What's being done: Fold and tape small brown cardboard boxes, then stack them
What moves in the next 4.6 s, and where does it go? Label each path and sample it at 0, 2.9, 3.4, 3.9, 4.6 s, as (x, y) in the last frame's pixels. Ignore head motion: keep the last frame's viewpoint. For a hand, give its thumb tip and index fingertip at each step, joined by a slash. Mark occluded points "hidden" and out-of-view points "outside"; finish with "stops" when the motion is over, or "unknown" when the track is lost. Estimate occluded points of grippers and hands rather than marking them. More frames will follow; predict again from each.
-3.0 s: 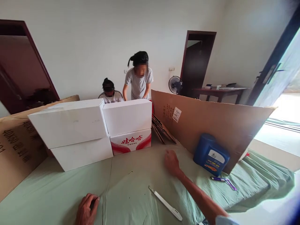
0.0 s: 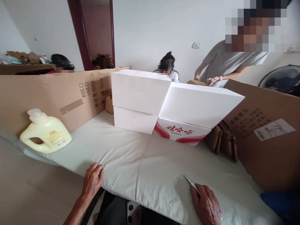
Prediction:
small brown cardboard box: (110, 104) (97, 110) (118, 142) (144, 159) (145, 168)
left hand: (102, 170)/(105, 168) (100, 121)/(84, 111) (108, 163)/(97, 138) (123, 175)/(122, 141) (118, 172)/(126, 142)

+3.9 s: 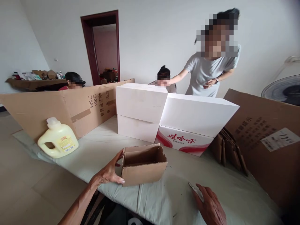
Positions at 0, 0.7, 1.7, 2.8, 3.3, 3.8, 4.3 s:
white utility knife: (198, 194) (198, 194) (198, 194) (200, 198) (200, 182) (160, 187) (153, 183)
small brown cardboard box: (143, 165) (143, 173) (151, 178) (146, 179) (148, 178) (144, 179) (146, 180)
left hand: (124, 182)/(124, 149) (120, 178)/(128, 149) (124, 181)/(133, 159) (126, 190)/(119, 153) (125, 191)/(122, 152) (127, 194)/(123, 152) (131, 196)/(126, 153)
right hand: (194, 192)/(193, 187) (158, 190)/(164, 158) (170, 168)/(159, 173) (193, 195)/(195, 196) (199, 185)/(197, 189) (161, 185)/(157, 188) (157, 184)/(152, 184)

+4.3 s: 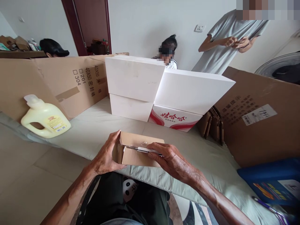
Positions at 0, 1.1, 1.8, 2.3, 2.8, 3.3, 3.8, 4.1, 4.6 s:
white utility knife: (145, 150) (148, 145) (188, 155) (189, 176) stops
small brown cardboard box: (140, 150) (138, 150) (131, 149) (130, 148) (133, 148) (132, 147) (135, 147) (132, 147) (134, 145)
left hand: (126, 163)/(120, 128) (121, 160)/(116, 130) (116, 158)/(110, 132) (111, 156)/(106, 127) (108, 146)/(112, 130) (118, 129)/(115, 131) (126, 144)/(119, 153) (121, 144)/(112, 148) (112, 143)/(108, 138)
right hand: (149, 152)/(145, 153) (157, 141)/(157, 148) (189, 154)/(185, 153) (159, 158)/(159, 144) (156, 157)/(156, 159) (153, 155)/(152, 155) (149, 161)/(145, 147) (142, 158)/(141, 148) (150, 150)/(156, 143)

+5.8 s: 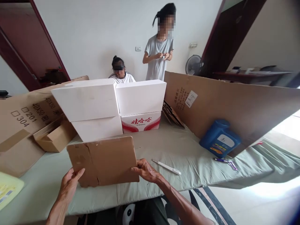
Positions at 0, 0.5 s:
small brown cardboard box: (104, 162) (113, 159)
left hand: (85, 167)/(84, 163) (91, 162)/(92, 159)
right hand: (131, 170)/(130, 174) (142, 174)/(144, 179)

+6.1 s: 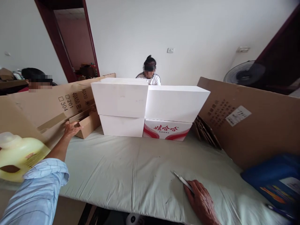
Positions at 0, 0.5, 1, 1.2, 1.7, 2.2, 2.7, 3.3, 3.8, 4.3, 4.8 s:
white utility knife: (185, 182) (185, 182) (185, 182) (185, 182) (185, 182) (185, 182) (185, 182) (190, 182) (188, 172) (157, 177) (124, 186)
small brown cardboard box: hidden hidden (78, 139) (84, 155) (126, 179) (130, 176) (130, 185) (133, 172) (135, 175) (136, 181) (131, 185)
right hand: (184, 185)/(185, 185) (185, 185)/(186, 186) (186, 185)/(186, 186) (189, 182)/(189, 183) (156, 195)/(158, 163) (153, 173)/(146, 164) (154, 169)/(148, 188) (181, 177)/(184, 178) (187, 169)/(182, 174) (163, 176)/(161, 176) (137, 181)/(137, 183)

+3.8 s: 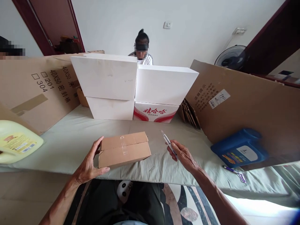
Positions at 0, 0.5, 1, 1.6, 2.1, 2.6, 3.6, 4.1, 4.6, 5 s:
white utility knife: (169, 144) (141, 146) (111, 155) (113, 156) (122, 156) (129, 150) (169, 155) (175, 159) stops
small brown cardboard box: (124, 150) (125, 154) (120, 157) (120, 160) (124, 157) (125, 156) (126, 156) (125, 158) stops
left hand: (109, 166)/(102, 137) (106, 171)/(103, 141) (107, 174)/(104, 143) (108, 178)/(104, 144) (109, 174)/(107, 143) (105, 173)/(109, 142) (109, 174)/(107, 142) (110, 156)/(113, 146) (115, 148)/(116, 148) (113, 146)/(112, 147)
right hand: (170, 143)/(166, 147) (147, 147)/(147, 149) (125, 153)/(125, 155) (125, 152)/(128, 156) (134, 149)/(135, 156) (139, 145)/(138, 150) (173, 158)/(171, 157) (139, 156)/(147, 142) (139, 152)/(146, 140) (143, 150)/(145, 139)

